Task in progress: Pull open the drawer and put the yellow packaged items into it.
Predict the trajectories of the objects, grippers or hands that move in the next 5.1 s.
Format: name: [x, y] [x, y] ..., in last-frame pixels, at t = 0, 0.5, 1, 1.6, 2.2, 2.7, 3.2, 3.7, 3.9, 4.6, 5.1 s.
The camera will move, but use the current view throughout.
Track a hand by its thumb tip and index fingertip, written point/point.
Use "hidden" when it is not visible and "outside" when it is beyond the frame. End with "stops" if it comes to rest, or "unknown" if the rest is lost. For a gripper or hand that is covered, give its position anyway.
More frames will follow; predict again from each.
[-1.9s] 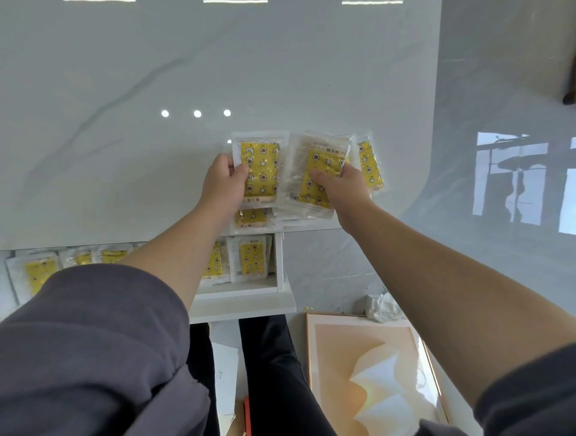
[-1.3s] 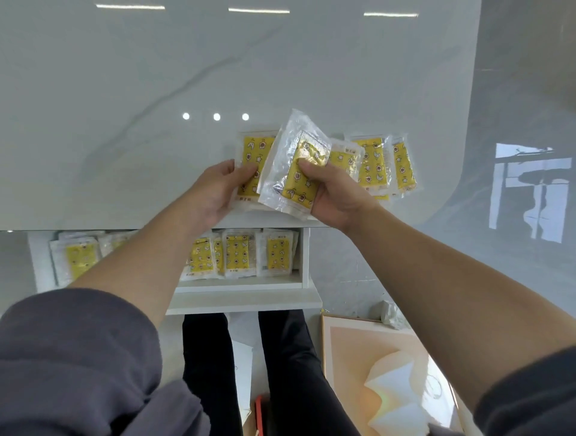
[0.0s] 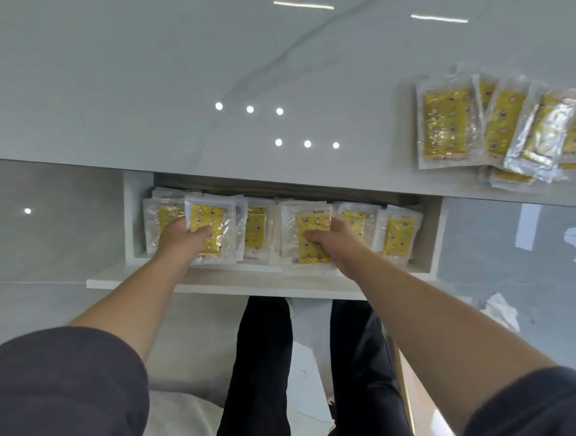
bunch of yellow packets: [213, 228] [172, 221] [231, 228] [275, 233] hidden hidden hidden hidden hidden hidden hidden
bunch of yellow packets: [309, 236] [268, 232] [321, 229] [341, 231] [349, 230] stops
bunch of yellow packets: [447, 122] [447, 122] [447, 122] [447, 122] [442, 125] [442, 120] [515, 112] [472, 111] [465, 118] [452, 110] [476, 108]
bunch of yellow packets: [544, 130] [544, 130] [544, 130] [544, 130] [544, 130] [533, 125] outside [556, 107] [543, 112] [539, 121] [519, 133]
left hand: [211, 222]/[191, 216] [163, 218]/[151, 218] [221, 220]/[217, 226] [270, 228]/[259, 236] [428, 138]/[408, 134] [461, 111]/[431, 111] [526, 96]/[515, 100] [482, 85]/[460, 90] [471, 102]/[446, 94] [444, 94]/[433, 103] [468, 100]/[474, 104]
right hand: [303, 233]/[320, 220] [271, 226]/[282, 211] [319, 225]/[341, 212] [344, 228]/[359, 213] [488, 182]/[477, 173] [518, 140]/[567, 115] [563, 137]/[558, 122] [546, 104]/[544, 113] [539, 98]/[525, 121] [533, 120]/[529, 123] [521, 129]/[508, 135]

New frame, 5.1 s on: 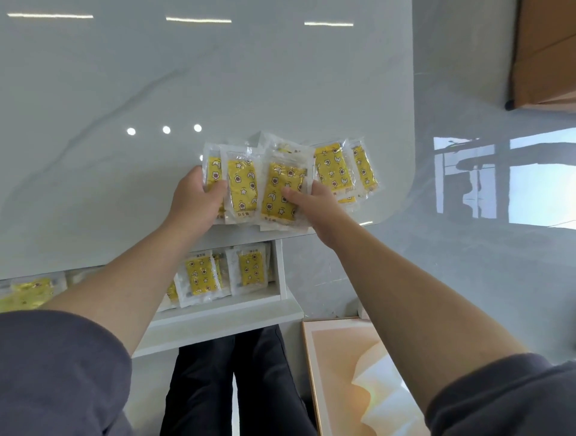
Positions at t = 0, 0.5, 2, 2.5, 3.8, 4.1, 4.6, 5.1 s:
bunch of yellow packets: [232, 183] [172, 277] [172, 276] [173, 275] [77, 304] [69, 299] stops
bunch of yellow packets: [284, 190] [221, 279] [213, 278] [228, 274] [182, 287] [171, 283] hidden hidden
bunch of yellow packets: hidden [231, 186] [231, 186] [231, 186] [231, 186] [231, 186] [231, 186] [247, 174]
left hand: [223, 179]/[219, 187] [163, 272]/[166, 270] [156, 278]/[149, 283] [156, 275]/[150, 280] [69, 304]/[61, 313] [64, 305]/[29, 303] [174, 259]/[177, 259] [249, 173]/[241, 160]
right hand: [280, 188]/[283, 189] [220, 281]/[222, 275] [214, 281]/[225, 271] [229, 274]/[241, 264] [193, 290]/[187, 294] [184, 289]/[202, 281] [232, 256]/[225, 262] [285, 184]/[284, 173]

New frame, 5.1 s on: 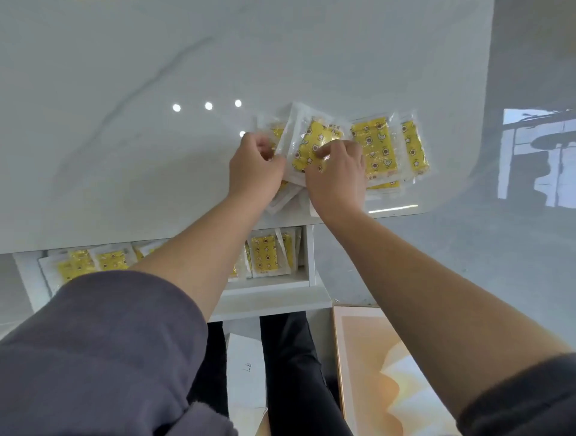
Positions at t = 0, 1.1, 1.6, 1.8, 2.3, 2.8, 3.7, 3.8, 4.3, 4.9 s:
bunch of yellow packets: [278, 153] [272, 147] [285, 149] [262, 172] [166, 270] [124, 274] [161, 259] [178, 255] [235, 253] [225, 260]
bunch of yellow packets: [315, 146] [340, 163] [349, 169] [342, 178] [246, 269] [193, 276] [206, 262] [218, 257] [270, 252] [279, 249]
left hand: [279, 152]/[271, 137] [289, 151]/[234, 146] [295, 149]/[282, 146] [269, 172]/[259, 166] [164, 276]/[152, 269] [121, 275]/[105, 266] [160, 259]/[145, 269] [172, 255]/[167, 255] [223, 252]/[215, 248] [214, 259]/[210, 263]
right hand: [318, 165]/[319, 152] [337, 161]/[338, 155] [347, 165]/[348, 159] [339, 174]/[342, 167] [243, 267]/[246, 259] [188, 278]/[207, 267] [200, 267]/[235, 237] [213, 263]/[247, 238] [261, 251]/[273, 244] [288, 261]/[298, 239]

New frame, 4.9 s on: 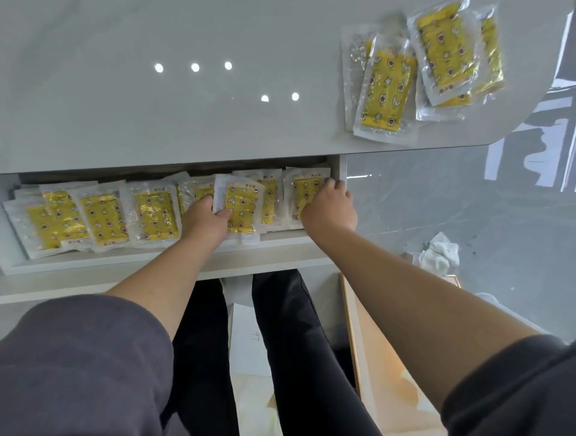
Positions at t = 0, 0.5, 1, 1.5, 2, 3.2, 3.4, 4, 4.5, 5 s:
bunch of yellow packets: [240, 208] [179, 212] [179, 211] hidden hidden hidden hidden hidden hidden hidden
bunch of yellow packets: [307, 193] [256, 207] [248, 205] hidden hidden hidden hidden hidden hidden hidden
bunch of yellow packets: [388, 90] [388, 90] [388, 90] [388, 90] [378, 81] [56, 234] [58, 223] [43, 225] [82, 217] [117, 219]
bunch of yellow packets: [446, 49] [446, 49] [446, 49] [446, 49] [440, 44] [139, 212] [122, 207] [102, 201] [144, 204] [162, 215]
left hand: [228, 204]/[223, 211] [168, 211]/[164, 219] [163, 209]/[153, 205] [378, 98]/[353, 79] [373, 87]/[339, 43] [50, 237]/[36, 223] [46, 227]/[37, 215] [22, 232]/[3, 231] [56, 226]/[60, 226] [63, 230]/[15, 195]
right hand: [319, 206]/[328, 183] [270, 203]/[256, 169] [254, 199]/[244, 173] [441, 93]/[443, 77] [423, 80]/[465, 67] [122, 228]/[150, 209] [96, 219]/[148, 192] [105, 209]/[121, 212] [159, 218]/[163, 226] [127, 217]/[121, 182]

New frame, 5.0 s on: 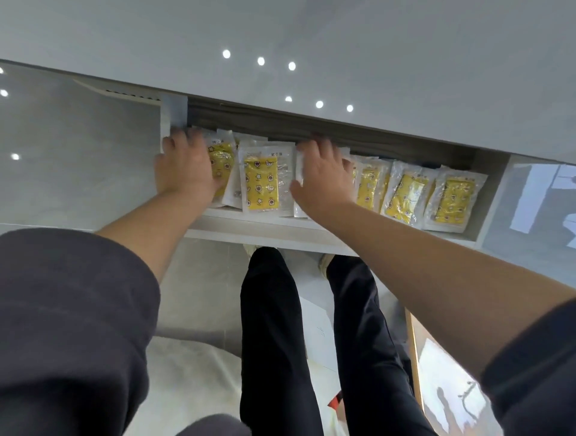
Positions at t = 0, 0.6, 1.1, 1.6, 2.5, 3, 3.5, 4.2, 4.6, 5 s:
bunch of yellow packets: [263, 181] [263, 181] [258, 181] [257, 192] [258, 178] stops
yellow packet in clear wrapper: hidden hidden hidden hidden hidden outside outside outside [569, 139] [314, 197]
yellow packet in clear wrapper: outside outside outside outside outside outside outside outside outside [429, 207]
left hand: [221, 179]/[193, 135] [228, 171]/[235, 118] [247, 159]/[246, 121] [267, 147]/[262, 131] [341, 167]/[338, 158] [384, 178]/[395, 142] [434, 195]/[423, 185] outside outside/[549, 144] [312, 202]/[306, 206]
right hand: [297, 179]/[300, 143] [252, 174]/[251, 129] [284, 153]/[299, 136] [305, 160]/[315, 148] [391, 171]/[392, 162] [434, 177]/[436, 170] [491, 180]/[474, 168] outside outside [441, 214]/[442, 224]

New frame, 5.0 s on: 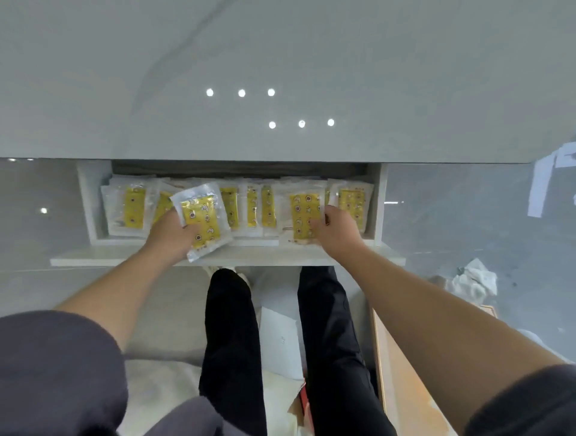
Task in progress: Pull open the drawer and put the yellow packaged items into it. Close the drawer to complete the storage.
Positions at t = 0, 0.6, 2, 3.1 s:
white drawer: [234, 220] [234, 220] [216, 183] hidden
yellow packet in clear wrapper: [202, 220] [179, 210] [179, 210] hidden
yellow packet in clear wrapper: [305, 215] [277, 210] [277, 210] hidden
left hand: [198, 225]/[195, 228] [157, 223]/[149, 232] [147, 215]/[158, 217] [136, 142]/[150, 147]
right hand: [314, 220]/[317, 228] [291, 232]/[299, 241] [266, 220]/[259, 220] [255, 148]/[253, 152]

